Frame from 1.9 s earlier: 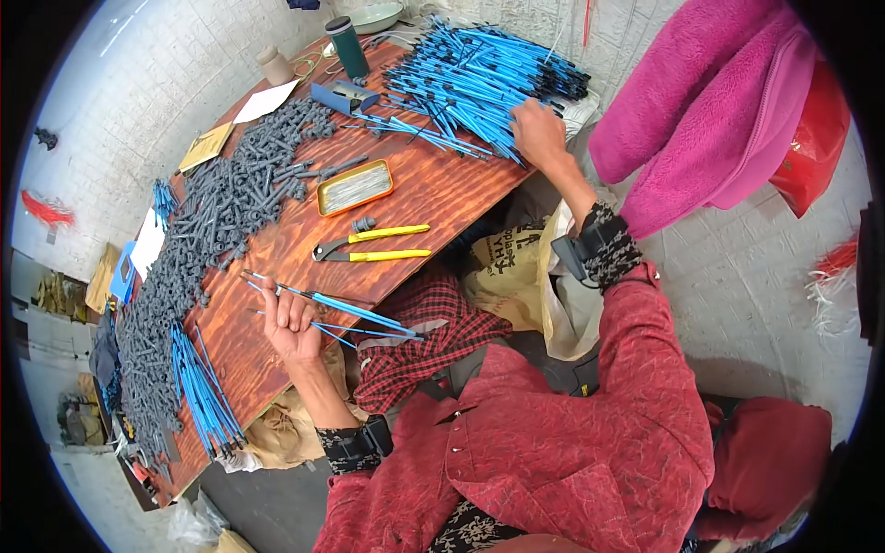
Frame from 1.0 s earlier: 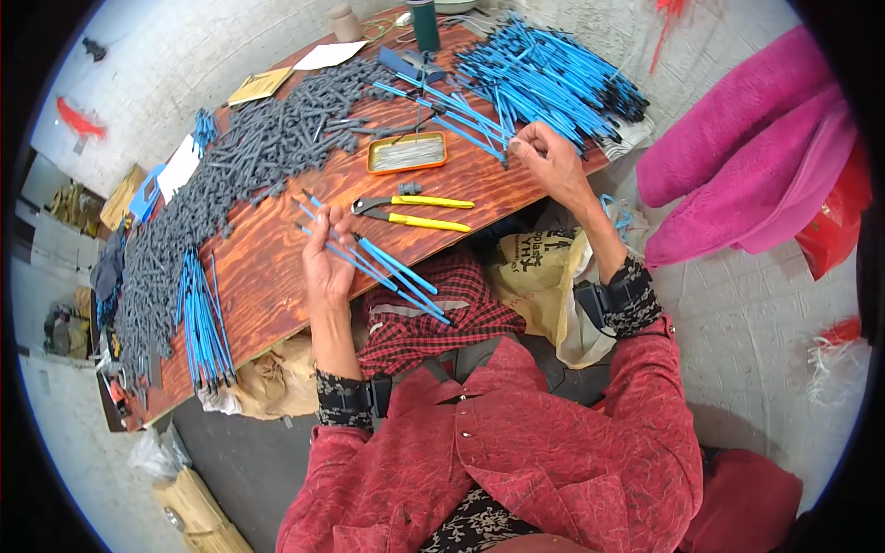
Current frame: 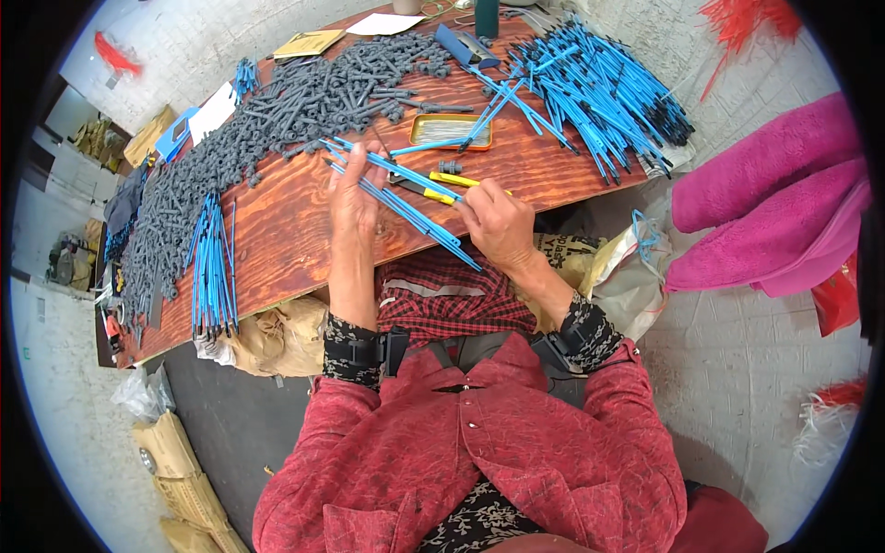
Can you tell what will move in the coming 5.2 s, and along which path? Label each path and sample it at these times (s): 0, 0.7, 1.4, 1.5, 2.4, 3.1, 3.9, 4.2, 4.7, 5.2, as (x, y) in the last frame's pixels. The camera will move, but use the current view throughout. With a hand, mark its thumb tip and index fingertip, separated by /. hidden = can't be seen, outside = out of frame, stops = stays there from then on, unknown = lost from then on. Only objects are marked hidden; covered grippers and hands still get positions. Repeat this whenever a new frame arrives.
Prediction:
bundle of blue rods with black tips: (401, 206) (410, 216) (407, 211) (396, 215) (385, 226) (387, 205) (381, 204) (382, 205) stops
few blue rods with black tips: (401, 169) (427, 195) hidden hidden hidden hidden hidden hidden hidden hidden
left hand: (355, 147)/(359, 147) (354, 157)/(358, 155) (352, 159)/(351, 149) (346, 162)/(344, 154) (346, 174)/(335, 167) (352, 171)/(344, 164) (342, 172)/(342, 167) (343, 171)/(345, 169) (349, 175)/(350, 174) (346, 178)/(352, 176)
right hand: (460, 206)/(474, 205) (500, 115)/(504, 126) (489, 118)/(502, 133) (516, 124)/(526, 138) (402, 246)/(407, 237) (432, 236)/(438, 231) (437, 243)/(428, 220) (435, 239)/(432, 220) (443, 229)/(448, 232) (449, 219)/(453, 217)

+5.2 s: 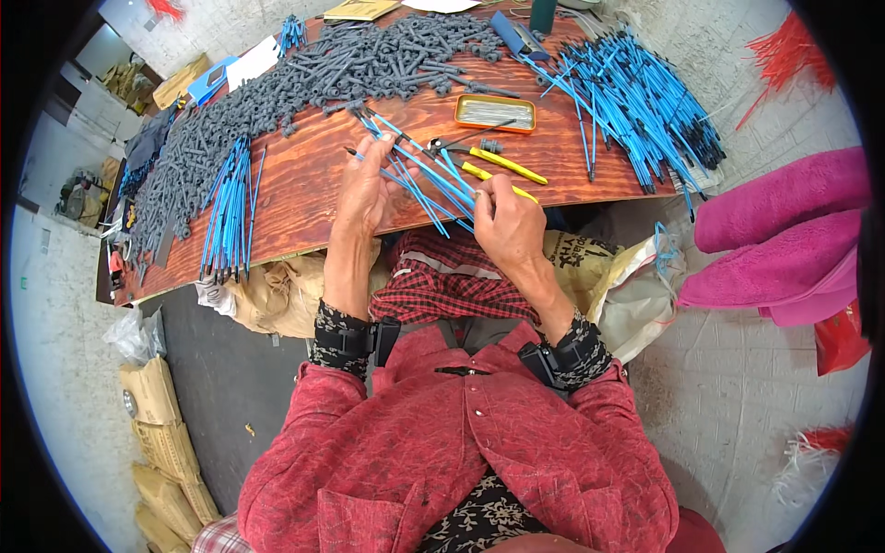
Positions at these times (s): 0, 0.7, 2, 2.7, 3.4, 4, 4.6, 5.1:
bundle of blue rods with black tips: (419, 176) (408, 232) (404, 217) (414, 201) (416, 206) (413, 208) (414, 217) (412, 226)
few blue rods with black tips: hidden hidden (630, 102) (452, 164) (444, 166) (452, 171) (461, 183) (451, 199)
left hand: (389, 137)/(395, 136) (356, 164)/(380, 151) (368, 150)/(379, 144) (383, 137)/(389, 134) (392, 139)/(394, 138) (387, 136)/(405, 135) (369, 141)/(389, 154) (365, 148)/(381, 154)
right hand: (485, 194)/(488, 193) (399, 252)/(384, 253) (662, 156)/(651, 165) (525, 203)/(518, 185) (510, 231)/(501, 221) (504, 238)/(505, 220) (536, 239)/(538, 212) (522, 239)/(521, 221)

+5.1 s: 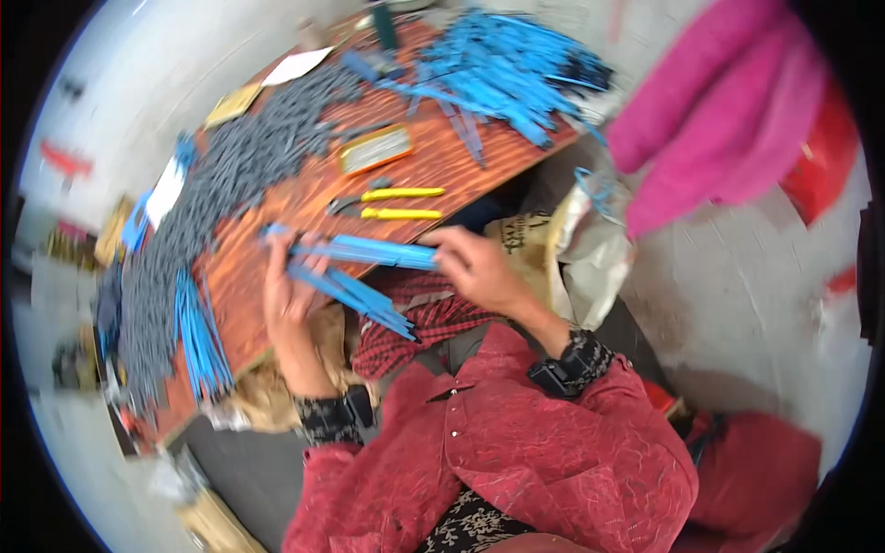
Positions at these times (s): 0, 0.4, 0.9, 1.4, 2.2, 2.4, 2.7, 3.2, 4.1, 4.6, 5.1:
bundle of blue rods with black tips: (346, 288) (341, 276) (334, 278) (342, 273) (333, 276) (337, 281) (341, 281) (348, 276) (331, 289) (329, 294) (357, 288)
few blue rods with black tips: hidden (451, 96) (432, 97) (349, 146) (343, 224) (338, 222) (334, 227) (324, 241) (332, 251) hidden hidden
left hand: (274, 239)/(291, 237) (267, 236)/(281, 221) (263, 240)/(274, 226) (274, 231)/(282, 219) (279, 226)/(278, 219) (287, 223)/(291, 222) (274, 229)/(281, 230) (271, 234)/(281, 235) (279, 231)/(284, 235) (286, 229)/(281, 235) (303, 230)/(313, 231)
right hand: (440, 257)/(431, 241) (417, 303)/(414, 301) (480, 114)/(486, 124) (449, 177)/(450, 172) (434, 244)/(436, 232) (431, 235)/(430, 223) (430, 236)/(425, 225) (411, 267)/(405, 257) (414, 280)/(426, 278) (384, 273)/(410, 221) (368, 309)/(356, 273)

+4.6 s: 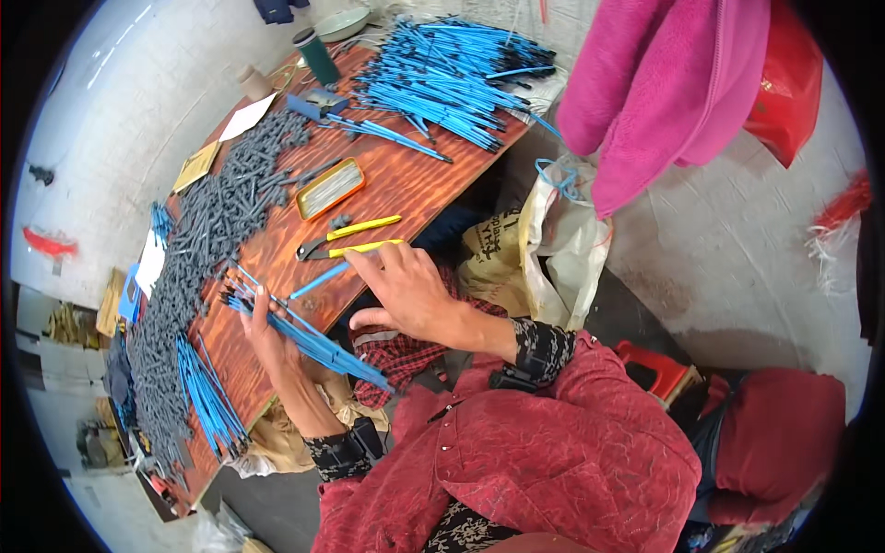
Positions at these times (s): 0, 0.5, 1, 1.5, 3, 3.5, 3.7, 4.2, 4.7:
bundle of blue rods with black tips: (312, 340) (334, 331) (328, 329) (339, 319) (334, 332) (331, 330) (327, 332) (323, 317) (336, 316)
few blue rods with black tips: (390, 135) (390, 135) (390, 132) (370, 115) (282, 157) (240, 184) (285, 159) (291, 200) (282, 198)
left hand: (260, 288)/(257, 294) (273, 287)/(282, 286) (285, 283)/(292, 284) (282, 286)/(275, 261) (291, 300)/(287, 275) (293, 285)/(297, 270) (278, 295)/(275, 278) (296, 285)/(299, 255) (299, 276)/(304, 267)
right hand: (352, 315)/(365, 260) (347, 350)/(334, 316) (439, 152)/(449, 150) (418, 179)/(417, 177) (281, 253)/(277, 253) (283, 241)/(287, 238) (330, 222)/(324, 236) (336, 275)/(331, 272) (313, 269)/(312, 271)

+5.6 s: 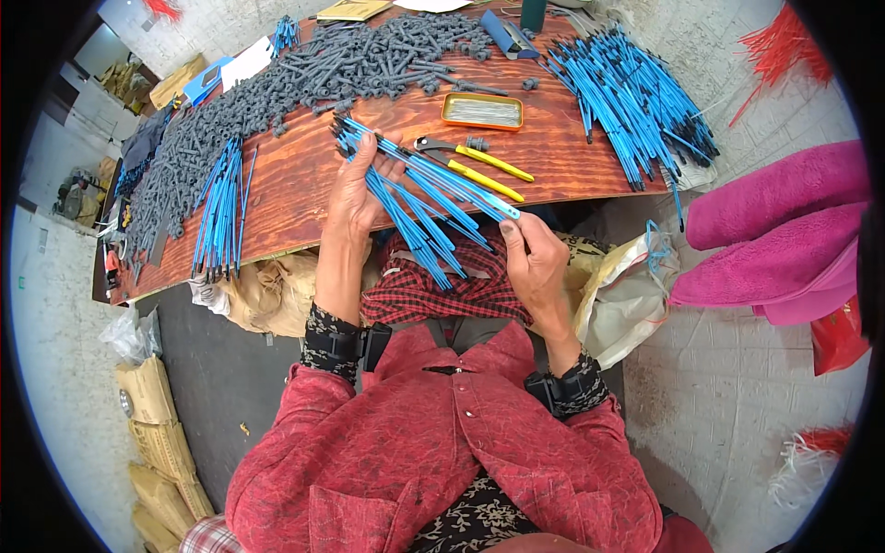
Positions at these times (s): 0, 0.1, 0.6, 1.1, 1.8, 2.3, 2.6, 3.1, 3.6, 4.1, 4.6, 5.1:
bundle of blue rods with black tips: (401, 210) (407, 209) (398, 218) (389, 225) (420, 220) (385, 206) (385, 202) (393, 208) stops
few blue rods with black tips: hidden hidden hidden hidden hidden hidden hidden (601, 124) (566, 129) (559, 117) (554, 79) (454, 152)
left hand: (370, 136)/(377, 136) (373, 137)/(380, 136) (382, 147)/(381, 149) (378, 146)/(378, 149) (397, 175)/(408, 165) (342, 134)/(351, 128) (345, 132)/(355, 120) (345, 144)/(351, 134) (347, 145)/(352, 135) (352, 143)/(355, 134) (351, 148)/(356, 137) (363, 144)/(366, 136)
right hand: (505, 224)/(509, 224) (510, 219)/(513, 220) (493, 232)/(498, 232) (498, 218)/(501, 217) (426, 268)/(448, 187) (512, 222)/(516, 217) (633, 184)/(638, 185) (617, 179)/(619, 185) (630, 158)/(619, 168) (582, 165)/(595, 168) (612, 143)/(600, 150) (553, 201)/(547, 211)

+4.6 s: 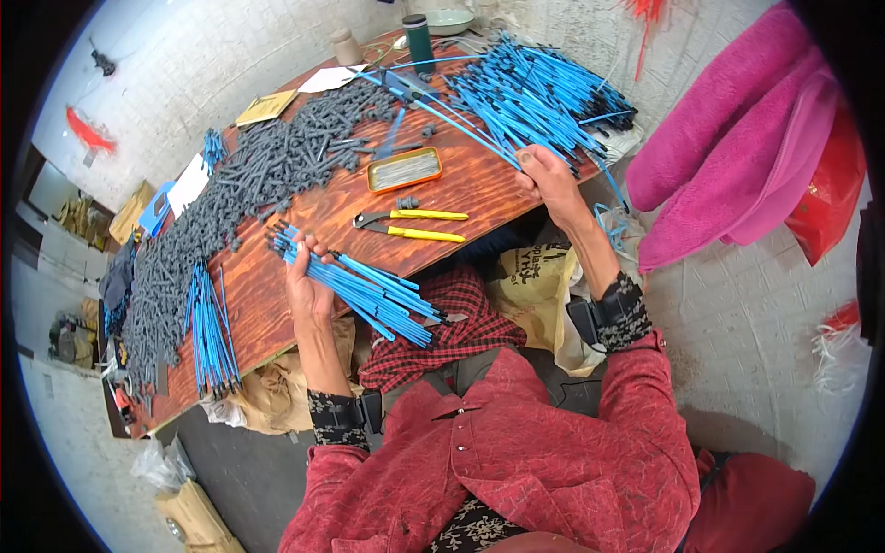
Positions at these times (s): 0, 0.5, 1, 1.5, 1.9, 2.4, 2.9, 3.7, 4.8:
bundle of blue rods with black tips: (354, 285) (356, 283) (357, 282) (355, 284) (359, 288) (357, 289) (360, 289) (351, 297) (339, 270)
few blue rods with black tips: (449, 118) (383, 221) (370, 239) (374, 242) (377, 240) (375, 242) (367, 254) hidden hidden
left hand: (298, 245)/(300, 233) (307, 239)/(308, 231) (309, 239)/(308, 229) (302, 235)/(303, 232) (317, 239)/(313, 225) (305, 241)/(308, 226) (310, 245)/(308, 232) (304, 277)/(306, 252) (279, 251)/(277, 239)
right hand: (523, 152)/(516, 164) (487, 230)/(486, 241) (468, 261)/(470, 269) (464, 271)/(468, 273) (466, 273)/(469, 274) (465, 279)/(470, 280) (457, 286)/(462, 290) (429, 335)/(431, 329) (530, 165)/(529, 171)

